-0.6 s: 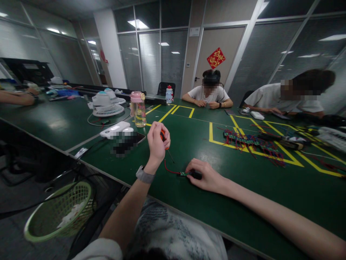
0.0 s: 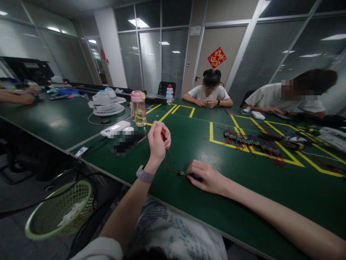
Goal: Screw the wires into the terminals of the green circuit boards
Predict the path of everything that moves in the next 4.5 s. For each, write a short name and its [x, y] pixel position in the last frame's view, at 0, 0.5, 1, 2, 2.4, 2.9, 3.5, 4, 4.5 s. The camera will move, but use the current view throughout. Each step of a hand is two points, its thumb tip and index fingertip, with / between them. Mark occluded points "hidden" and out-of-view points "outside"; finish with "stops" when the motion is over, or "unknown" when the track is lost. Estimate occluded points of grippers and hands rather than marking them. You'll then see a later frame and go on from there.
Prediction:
orange and black screwdriver: [164, 138] [165, 138] [191, 151] [197, 148] [197, 147] [194, 147] [192, 147] [188, 150] [188, 150]
left hand: [162, 123]/[164, 131] [164, 123]/[166, 132] [194, 134]/[194, 144] [199, 140]/[206, 146] [211, 153]/[213, 144] [204, 147]/[205, 143] [203, 149]/[202, 139] [144, 148]/[140, 137] [146, 149]/[143, 137]

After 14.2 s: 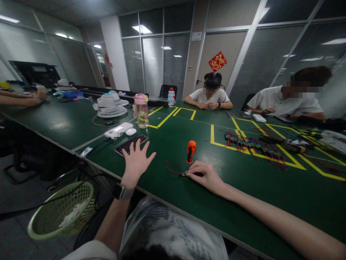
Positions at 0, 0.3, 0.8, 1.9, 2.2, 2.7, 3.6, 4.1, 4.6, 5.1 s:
left hand: [154, 152]/[148, 142] [154, 152]/[148, 142] [154, 152]/[148, 142] [154, 152]/[148, 141] [153, 152]/[148, 142] [154, 152]/[148, 142] [154, 153]/[148, 142] [142, 147]/[136, 133] [141, 143]/[138, 134] [167, 135]/[170, 122]

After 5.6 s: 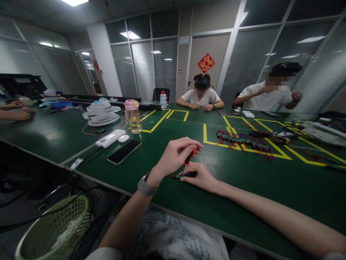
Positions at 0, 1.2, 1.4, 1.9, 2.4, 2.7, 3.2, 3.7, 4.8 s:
orange and black screwdriver: [190, 156] [173, 135] [172, 134] [171, 136] [170, 136] [171, 137] [172, 136] [173, 135] [169, 134]
small green circuit board with red and black wires: [179, 176] [172, 157] stops
left hand: [195, 146]/[202, 150] [178, 127]/[179, 125] [173, 125]/[177, 123] [172, 126]/[175, 124] [173, 127]/[174, 124] [174, 128]/[175, 123] [173, 127]/[177, 123] [173, 126]/[178, 122] [168, 125]/[171, 122]
right hand: [181, 179]/[180, 178] [173, 160]/[172, 158] stops

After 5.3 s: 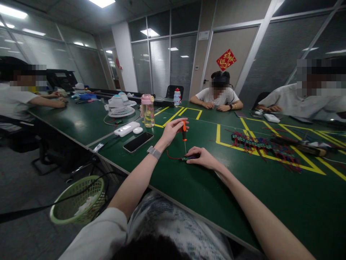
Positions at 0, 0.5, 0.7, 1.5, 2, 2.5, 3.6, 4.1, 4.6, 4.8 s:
small green circuit board with red and black wires: [184, 158] [182, 156] [180, 153] stops
right hand: [187, 161]/[185, 157] [185, 159]/[184, 156] [183, 155]/[182, 153] stops

